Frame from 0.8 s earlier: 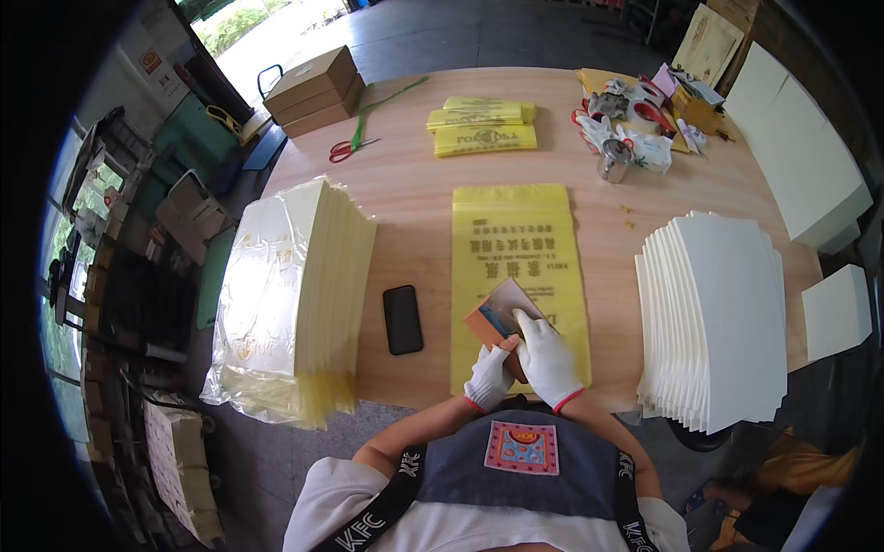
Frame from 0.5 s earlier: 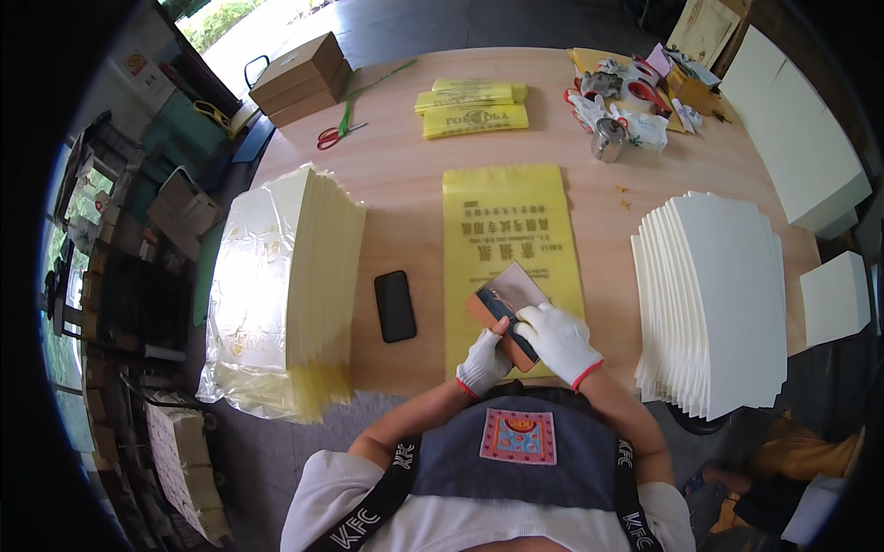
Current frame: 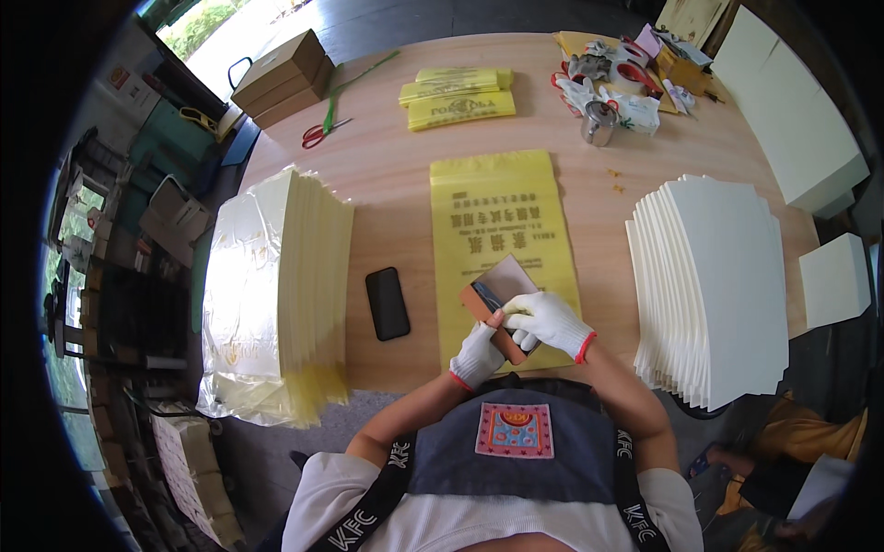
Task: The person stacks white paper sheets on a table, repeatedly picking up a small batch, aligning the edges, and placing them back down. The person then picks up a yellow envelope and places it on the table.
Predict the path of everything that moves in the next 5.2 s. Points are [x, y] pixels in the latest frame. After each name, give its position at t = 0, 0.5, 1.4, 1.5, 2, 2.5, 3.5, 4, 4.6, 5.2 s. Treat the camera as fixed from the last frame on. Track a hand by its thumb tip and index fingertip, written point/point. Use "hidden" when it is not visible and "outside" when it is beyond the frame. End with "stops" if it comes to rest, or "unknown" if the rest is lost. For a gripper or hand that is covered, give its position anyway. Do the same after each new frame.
brown flip phone case: [501, 304] [496, 290] [553, 119] stops
black smartphone: [387, 304] [387, 304] [380, 292] [372, 280] [369, 287] stops
fanned stack of white paper: [714, 287] [714, 287] [714, 287] [714, 287] [714, 287] [714, 287] [673, 295] [686, 288] stops
translucent yellow printed plastic bag: [503, 253] [503, 253] [503, 253] [503, 253] [503, 253] [503, 253] [503, 253] [503, 253] [467, 267] [461, 270]
left hand: [497, 313]/[513, 304] [484, 281]/[508, 280] [405, 319]/[391, 289] [397, 307]/[386, 278] [422, 338]/[412, 309] [590, 269]/[594, 264] [582, 259]/[591, 254] [464, 359]/[461, 351] [469, 345]/[466, 344] [472, 335]/[466, 329]
right hand: [506, 320]/[502, 323] [519, 312]/[518, 297] [555, 250]/[579, 231] [550, 258]/[574, 236] [500, 275]/[520, 247] [658, 407]/[656, 397] [691, 392]/[686, 374] [637, 407]/[628, 412] [501, 382]/[484, 385] [487, 326]/[491, 331]

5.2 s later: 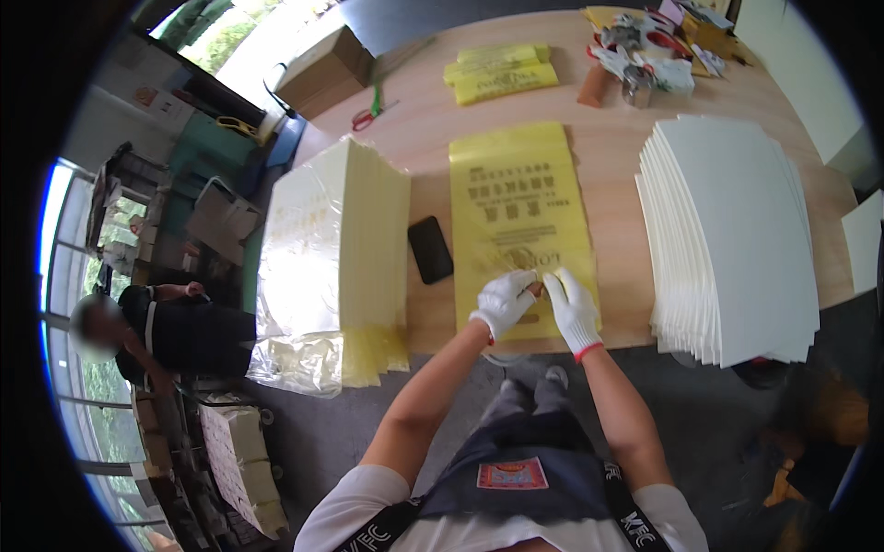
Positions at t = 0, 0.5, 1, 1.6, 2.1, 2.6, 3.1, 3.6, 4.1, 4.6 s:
translucent yellow printed plastic bag: [521, 225] [522, 250] [532, 340] [543, 294] [518, 298] [521, 294] [446, 295] [514, 264] [503, 307] [488, 332]
small batch of white paper sheets: hidden hidden hidden [762, 248] [702, 314] [667, 292] [527, 323] [541, 263] [520, 307] [515, 309]
left hand: [535, 290]/[528, 286] [516, 248]/[523, 227] [544, 456]/[570, 464] [619, 332]/[631, 328] [629, 291]/[636, 285] [594, 383]/[606, 329] [498, 347]/[533, 328] [573, 379]/[609, 371] [472, 361]/[471, 354] [460, 421]/[457, 415]
right hand: [550, 276]/[554, 284] [588, 326]/[597, 337] [512, 283]/[533, 251] [726, 346]/[741, 324] [654, 407]/[701, 364] [607, 352]/[629, 333] [581, 380]/[597, 369] [540, 330]/[544, 304] [581, 366]/[596, 355] [560, 441]/[570, 438]

